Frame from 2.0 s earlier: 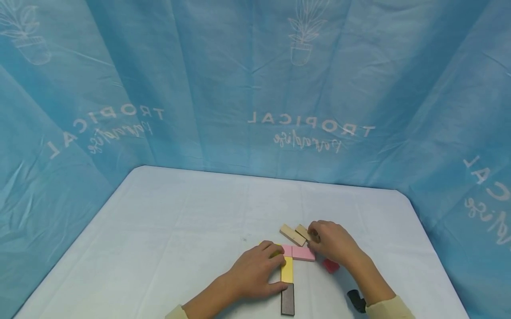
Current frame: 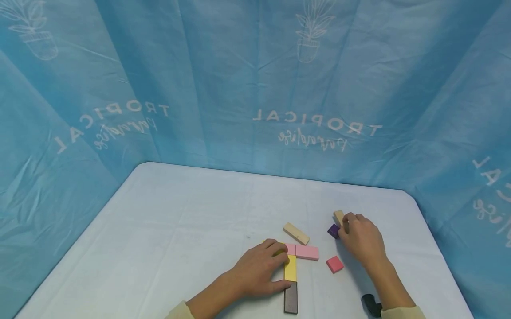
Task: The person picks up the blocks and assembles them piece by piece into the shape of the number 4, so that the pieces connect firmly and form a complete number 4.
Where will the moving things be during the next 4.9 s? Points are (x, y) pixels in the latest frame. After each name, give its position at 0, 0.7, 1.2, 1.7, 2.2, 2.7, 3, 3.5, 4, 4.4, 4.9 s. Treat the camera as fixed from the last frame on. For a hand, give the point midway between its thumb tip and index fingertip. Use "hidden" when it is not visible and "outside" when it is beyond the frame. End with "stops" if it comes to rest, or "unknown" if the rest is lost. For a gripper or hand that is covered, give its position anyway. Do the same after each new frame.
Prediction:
light wooden rectangular block: (340, 219) (331, 222) (318, 222) (309, 223) (298, 224) (290, 226) stops
light wooden rectangular block: (296, 234) (296, 234) (296, 234) (290, 232) (284, 233) (275, 231) (273, 230) stops
purple square block: (334, 231) (326, 231) (312, 233) (302, 231) (288, 222) (281, 221) stops
right hand: (337, 224) (328, 229) (314, 229) (305, 230) (293, 231) (285, 231) (285, 231) (285, 232) (285, 234) (287, 246) (283, 267)

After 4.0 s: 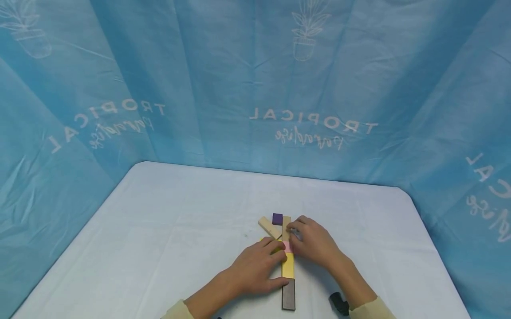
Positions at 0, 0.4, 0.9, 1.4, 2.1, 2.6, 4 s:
left hand: (282, 269) (282, 269) (283, 267) (281, 268) (281, 265) (283, 242) (326, 257)
right hand: (283, 232) (284, 244) (280, 265) stops

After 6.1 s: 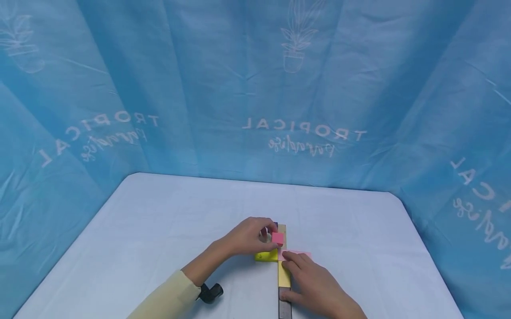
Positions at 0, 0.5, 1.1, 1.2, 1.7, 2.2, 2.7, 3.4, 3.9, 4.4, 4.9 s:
pink square block: (278, 238) (265, 243) (253, 247) (251, 248) stops
left hand: (271, 240) (260, 244) (248, 248) (247, 248) (243, 249) (244, 249) (244, 244) (259, 230) (266, 229) (263, 228) (262, 226)

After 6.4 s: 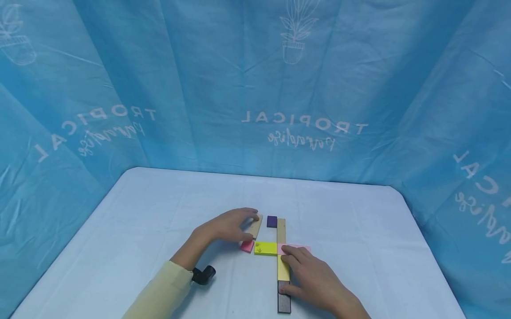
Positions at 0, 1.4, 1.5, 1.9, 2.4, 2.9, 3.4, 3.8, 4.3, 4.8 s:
purple square block: (271, 222) (271, 222) (271, 222) (271, 222) (272, 222) (271, 214) (271, 212) (265, 212) stops
left hand: (251, 228) (250, 232) (251, 232) (257, 220) (266, 219) (267, 213) (268, 213) (263, 211) stops

